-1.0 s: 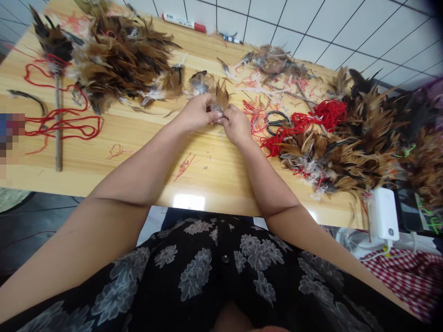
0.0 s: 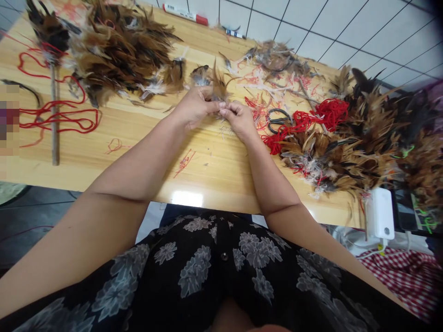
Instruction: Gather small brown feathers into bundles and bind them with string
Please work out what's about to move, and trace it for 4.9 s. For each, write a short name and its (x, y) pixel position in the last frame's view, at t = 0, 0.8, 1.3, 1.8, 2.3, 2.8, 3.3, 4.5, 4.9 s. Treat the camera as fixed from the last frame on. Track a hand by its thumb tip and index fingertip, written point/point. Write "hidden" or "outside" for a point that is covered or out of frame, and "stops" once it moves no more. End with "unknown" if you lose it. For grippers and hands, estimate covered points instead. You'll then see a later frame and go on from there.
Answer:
small brown feather bundle: (219, 89) (228, 87) (250, 81) (245, 82) (232, 86) (231, 86) (230, 87) (216, 89) (225, 85)
left hand: (236, 105)/(217, 98) (224, 108)/(216, 104) (221, 123)/(219, 117) (221, 98)/(212, 97) (229, 100)/(218, 97) (231, 98)/(216, 98) (228, 107)/(216, 101) (229, 110)/(221, 103) (229, 100)/(217, 99)
right hand: (209, 106)/(218, 115) (211, 100)/(219, 115) (230, 88)/(229, 105) (233, 92)/(226, 106) (219, 94)/(222, 109) (219, 98)/(219, 107) (215, 101)/(221, 113) (204, 106)/(213, 112) (212, 95)/(223, 112)

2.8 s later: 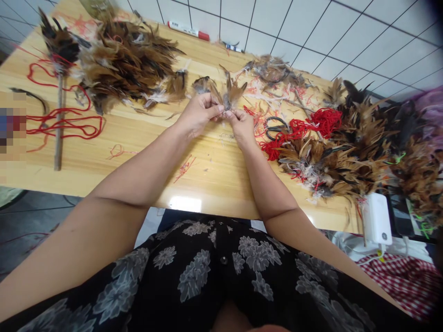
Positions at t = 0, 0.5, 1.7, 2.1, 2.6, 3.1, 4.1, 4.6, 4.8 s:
small brown feather bundle: (230, 96) (230, 97) (216, 98) (225, 95) (231, 93) (237, 92) (226, 99) (247, 91) (246, 91)
left hand: (230, 107)/(216, 107) (227, 115)/(216, 110) (229, 118)/(221, 112) (228, 109)/(217, 107) (228, 110)/(218, 107) (224, 99)/(211, 99) (223, 103)/(210, 106) (220, 114)/(212, 111) (224, 112)/(215, 111)
right hand: (219, 106)/(219, 115) (215, 109)/(221, 121) (204, 114)/(213, 120) (213, 104)/(223, 120) unknown

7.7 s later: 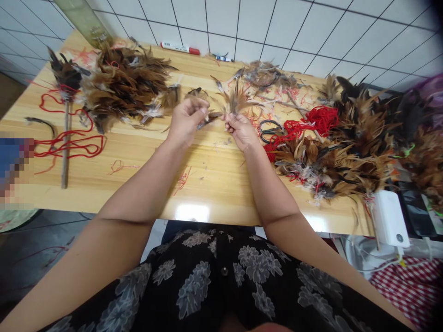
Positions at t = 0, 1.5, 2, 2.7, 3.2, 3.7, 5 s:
small brown feather bundle: (235, 101) (228, 103) (221, 108) (218, 108) (212, 106) (234, 97) (232, 98)
left hand: (211, 105)/(200, 109) (220, 109)/(207, 115) (222, 115)/(207, 117) (227, 116)/(209, 121) (227, 116)/(210, 122) (207, 109)/(203, 106) (218, 112)/(211, 112)
right hand: (220, 112)/(224, 118) (210, 109)/(218, 123) (202, 116)/(219, 126) (201, 122)/(216, 130) (199, 122)/(214, 130) (217, 105)/(225, 119) (223, 109)/(221, 122)

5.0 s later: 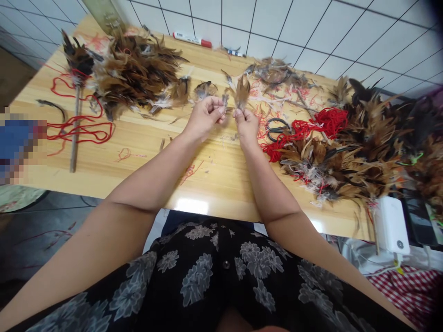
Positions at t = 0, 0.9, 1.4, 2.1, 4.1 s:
small brown feather bundle: (242, 94) (229, 97) (225, 102) (234, 95) (237, 96)
left hand: (227, 107)/(220, 107) (230, 115)/(219, 112) (233, 118)/(220, 118) (207, 93)/(200, 93) (220, 107)/(209, 110)
right hand: (232, 105)/(228, 117) (215, 107)/(228, 121) (210, 115)/(226, 127) (224, 103)/(226, 120) (228, 107)/(224, 120)

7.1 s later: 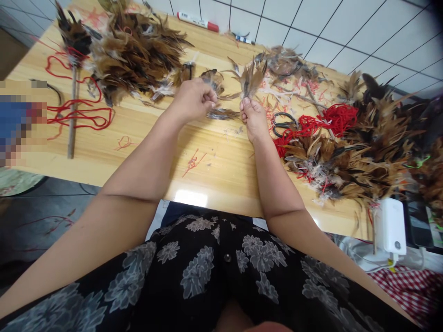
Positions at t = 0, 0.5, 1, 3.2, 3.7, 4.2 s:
left hand: (214, 108)/(213, 104) (213, 104)/(214, 102) (226, 106)/(221, 103) (204, 116)/(207, 112) (205, 129)/(204, 123) (206, 121)/(207, 122)
right hand: (242, 90)/(236, 109) (238, 87)/(235, 110) (230, 93)/(234, 111) unknown

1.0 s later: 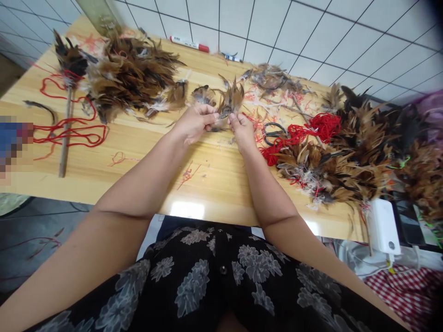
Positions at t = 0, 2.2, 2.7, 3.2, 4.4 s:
small brown feather bundle: (233, 99) hidden hidden hidden (220, 104)
left hand: (219, 119)/(214, 116) (197, 128)/(200, 125) (200, 140)/(198, 135) (200, 133)/(200, 134) (228, 122)/(218, 117)

